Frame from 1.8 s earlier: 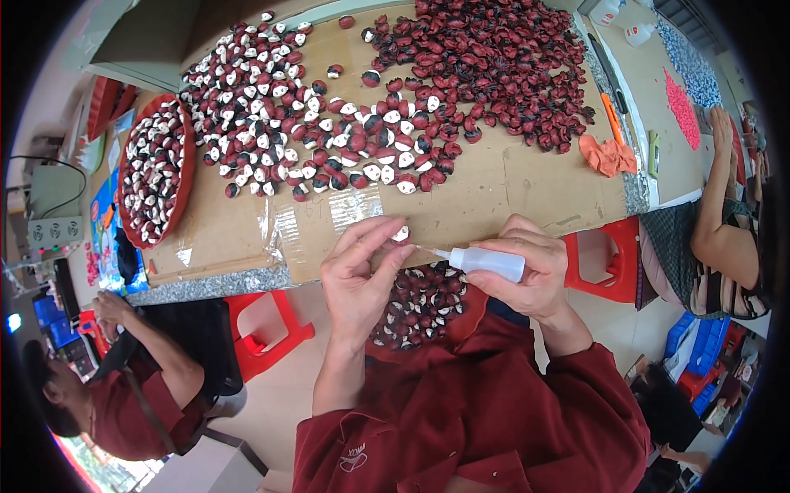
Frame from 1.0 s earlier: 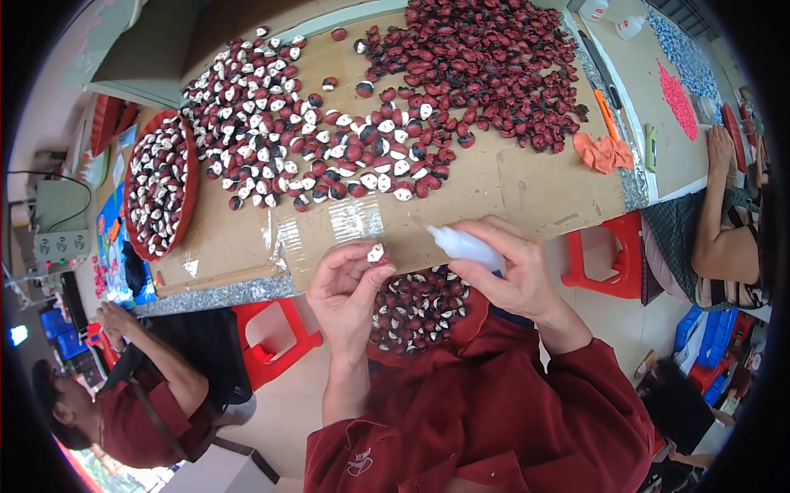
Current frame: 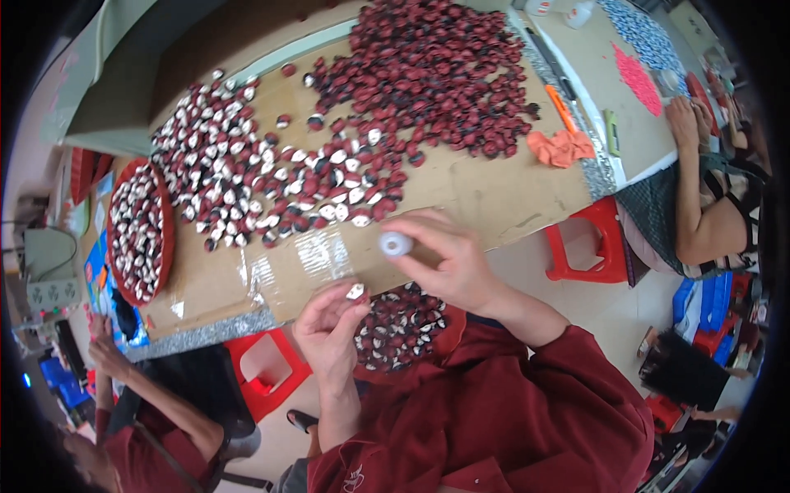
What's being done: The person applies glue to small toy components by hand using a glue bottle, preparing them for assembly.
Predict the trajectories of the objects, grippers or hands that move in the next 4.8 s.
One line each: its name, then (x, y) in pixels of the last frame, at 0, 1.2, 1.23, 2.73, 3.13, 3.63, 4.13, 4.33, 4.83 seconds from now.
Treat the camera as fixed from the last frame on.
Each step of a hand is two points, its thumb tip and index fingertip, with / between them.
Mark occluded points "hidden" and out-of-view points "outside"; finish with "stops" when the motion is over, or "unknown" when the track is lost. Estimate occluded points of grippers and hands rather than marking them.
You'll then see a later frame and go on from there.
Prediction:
white glue bottle: (395, 244) (398, 238) (398, 238) (468, 269) (464, 298) (460, 292) (463, 282) (455, 257) (395, 238)
maroon and white toy body: (360, 218) (360, 218) (360, 218) (368, 282) (372, 288) (373, 287) (373, 286) (370, 288) (374, 294)
left hand: (361, 307)/(343, 285) (411, 316)/(406, 288) (411, 317)/(407, 289) (372, 292)/(358, 265) (368, 297)/(365, 272) (369, 298)/(368, 273) (370, 297)/(368, 271) (376, 304)/(364, 273) (374, 307)/(365, 278)
right hand: (399, 258)/(392, 226) (429, 314)/(411, 298) (428, 313)/(410, 298) (457, 290)/(460, 249) (448, 316)/(450, 281) (446, 309)/(448, 278) (449, 297)/(453, 269) (444, 278)/(444, 241) (431, 189)/(423, 169)

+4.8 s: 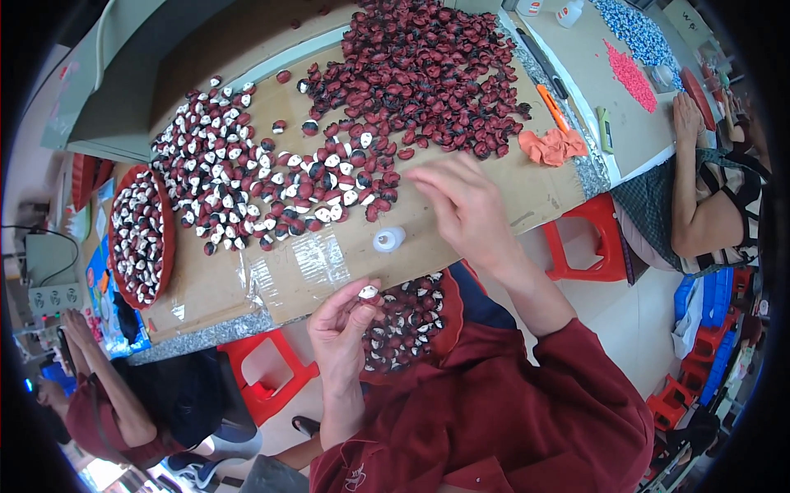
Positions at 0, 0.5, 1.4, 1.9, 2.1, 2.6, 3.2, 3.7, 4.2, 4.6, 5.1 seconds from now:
white glue bottle: (389, 239) (389, 239) (389, 239) (392, 240) (422, 254) (450, 294) (444, 292) (455, 276) (381, 246) stops
maroon and white toy body: (369, 293) (399, 292) (403, 311) hidden hidden hidden hidden hidden hidden hidden hidden
maroon and white toy body: (323, 214) (323, 214) (323, 214) (323, 214) (337, 256) (360, 276) (359, 276) (356, 275) (359, 285) (381, 288) (398, 293)
maroon toy shell: hidden (433, 224) (406, 306) hidden hidden hidden hidden hidden hidden hidden hidden
maroon toy shell: hidden (394, 178) (394, 178) (394, 178) (394, 178) (394, 178) (394, 178) (394, 178) (394, 178) (394, 178) (393, 290)
left hand: (369, 307)/(360, 278) (395, 304)/(392, 275) (404, 315)/(401, 303) (312, 229)/(305, 215) (342, 268)/(326, 245) (350, 289)/(349, 264) (350, 288)/(347, 262) (348, 287)/(345, 263) (355, 302)/(347, 271) (372, 302)/(368, 271) (392, 302)/(389, 276)
right hand: (424, 190)/(415, 169) (439, 230)/(432, 206) (417, 314)/(409, 307) (398, 256)/(397, 216) (411, 272)/(413, 234) (432, 311)/(433, 273) (426, 309)/(428, 276) (435, 295)/(438, 263) (403, 254)/(394, 225) (426, 197)/(415, 177) (412, 308)/(405, 288)

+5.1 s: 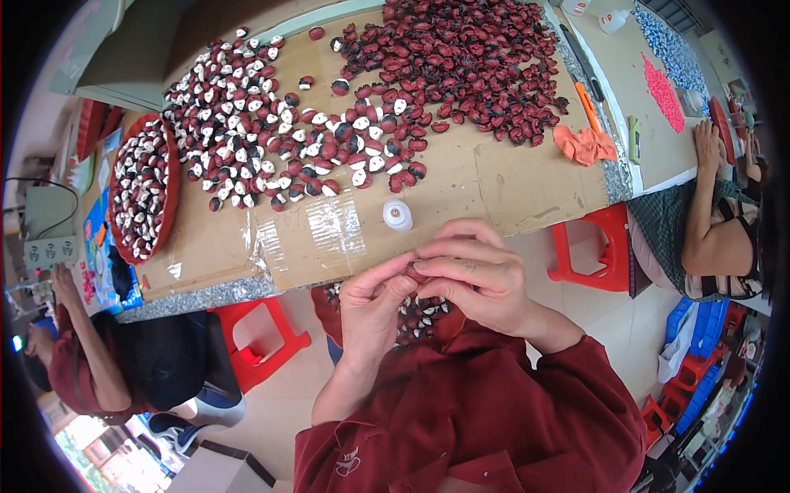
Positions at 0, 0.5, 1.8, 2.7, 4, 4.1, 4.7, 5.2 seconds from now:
white glue bottle: (396, 214) (396, 214) (478, 269) (467, 264) (398, 221) stops
maroon and white toy body: (331, 187) (331, 187) (374, 245) (375, 245) (392, 270) (392, 269) (415, 273) (419, 281)
maroon toy shell: hidden hidden (417, 169) (417, 169) (440, 187) (441, 196) (431, 263) (423, 276)
left hand: (405, 280)/(405, 253) (409, 277)/(408, 271) (380, 261)/(365, 233) (383, 261)/(374, 236) (391, 290)/(386, 254) (391, 289)/(387, 254) (408, 289)/(406, 253) (412, 287)/(411, 257)
right hand: (427, 289)/(423, 267) (428, 284)/(423, 269) (457, 285)/(465, 250) (453, 278)/(459, 250) (455, 199)/(444, 184) (459, 207)/(448, 192) (443, 262)/(430, 253) (434, 280)/(419, 266)

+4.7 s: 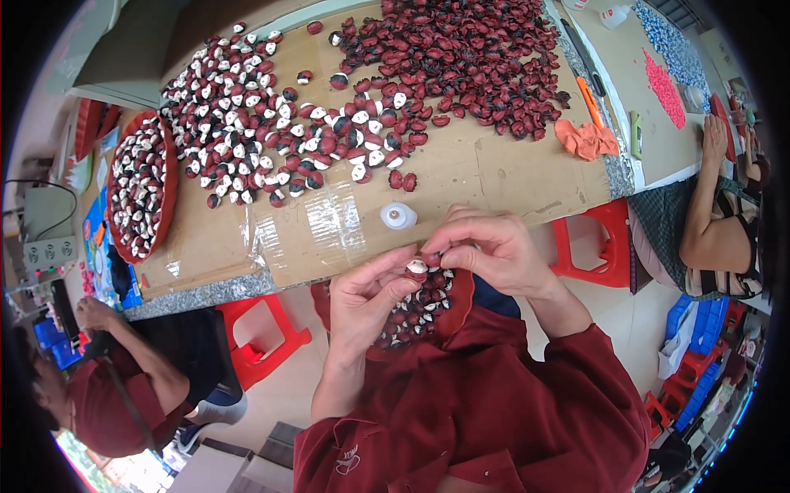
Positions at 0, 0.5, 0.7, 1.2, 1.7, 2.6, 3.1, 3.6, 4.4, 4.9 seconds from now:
white glue bottle: (397, 216) (397, 216) (397, 216) (397, 216) (433, 222) (467, 262) (472, 254) (439, 226) (464, 254) (400, 219)
maroon and white toy body: (360, 173) (360, 173) (360, 173) (360, 173) (361, 177) (381, 239) (379, 240) (367, 245) (359, 246) (365, 260)
maroon toy shell: (432, 259) (424, 272) (421, 274) (413, 278) hidden hidden hidden hidden hidden hidden
left hand: (409, 285)/(406, 248) (413, 283)/(412, 253) (417, 280)/(412, 264) (407, 293)/(399, 272) (359, 193)/(350, 168) (380, 258)/(374, 230) (379, 258)/(371, 229) (371, 262)/(358, 231) (363, 262)/(350, 235) (371, 277)/(358, 249)
right hand: (444, 258)/(431, 249) (435, 277)/(420, 262) (434, 278)/(421, 262) (434, 284)/(426, 264) (428, 237)/(433, 206) (450, 275)/(457, 248) (457, 268)/(462, 243) (431, 241)/(434, 206) (447, 271)/(448, 240) (410, 234)/(413, 201)

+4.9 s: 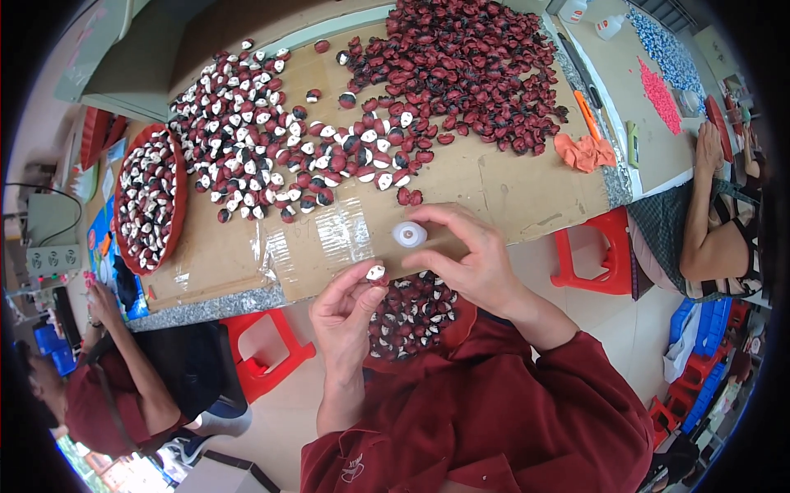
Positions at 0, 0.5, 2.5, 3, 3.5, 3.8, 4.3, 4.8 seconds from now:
white glue bottle: (409, 234) (408, 234) (485, 254) (475, 280) (465, 279) (473, 277) (450, 239) (403, 229)
maroon and white toy body: (375, 274) (411, 282) hidden hidden hidden hidden hidden hidden
maroon and white toy body: (384, 180) (384, 180) (390, 245) (381, 255) (383, 256) (376, 254) (374, 265) (388, 275)
maroon toy shell: (416, 197) (449, 217) hidden hidden hidden hidden hidden hidden
left hand: (381, 290)/(368, 263) (410, 298)/(400, 264) (395, 255)/(381, 218) (365, 266)/(369, 240) (368, 266)/(372, 243) (364, 264)/(367, 243) (366, 276)/(365, 251) (379, 289)/(375, 261)
right hand: (418, 248)/(421, 216) (454, 223)/(450, 211) (470, 270)/(475, 236) (454, 296)/(464, 259) (447, 291)/(455, 258) (454, 291)/(463, 257) (441, 254)/(444, 219) (444, 164)/(434, 150)

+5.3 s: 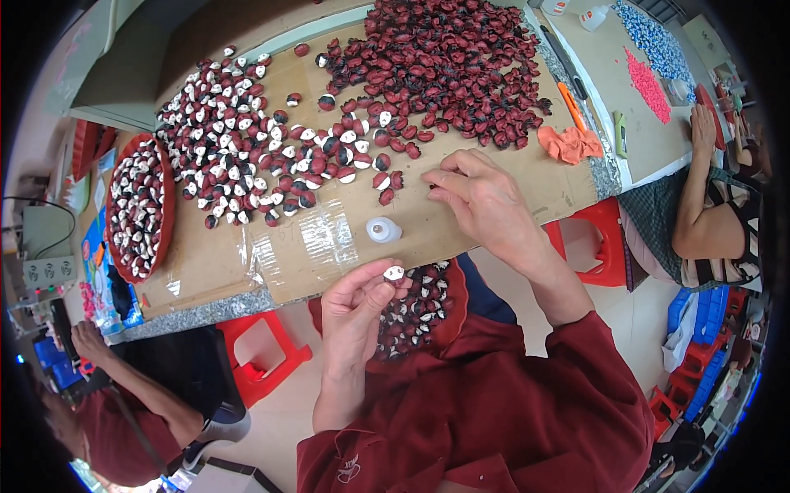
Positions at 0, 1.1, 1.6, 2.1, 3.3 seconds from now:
white glue bottle: (384, 229) (384, 229) (384, 229) (439, 221) (460, 274)
maroon and white toy body: (394, 275) hidden (396, 294) hidden hidden
maroon and white toy body: (381, 181) (381, 181) (381, 181) (373, 180) (376, 253)
maroon toy shell: (433, 186) (413, 281) (402, 287) hidden hidden
left hand: (387, 287)/(387, 259) (405, 286)/(403, 265) (394, 301)/(388, 287) (372, 190)/(368, 172) (359, 265)/(366, 240)
right hand: (440, 195)/(434, 177) (428, 287)/(416, 272) (415, 298)/(410, 274) (434, 236)/(440, 200) (439, 290)/(447, 254)

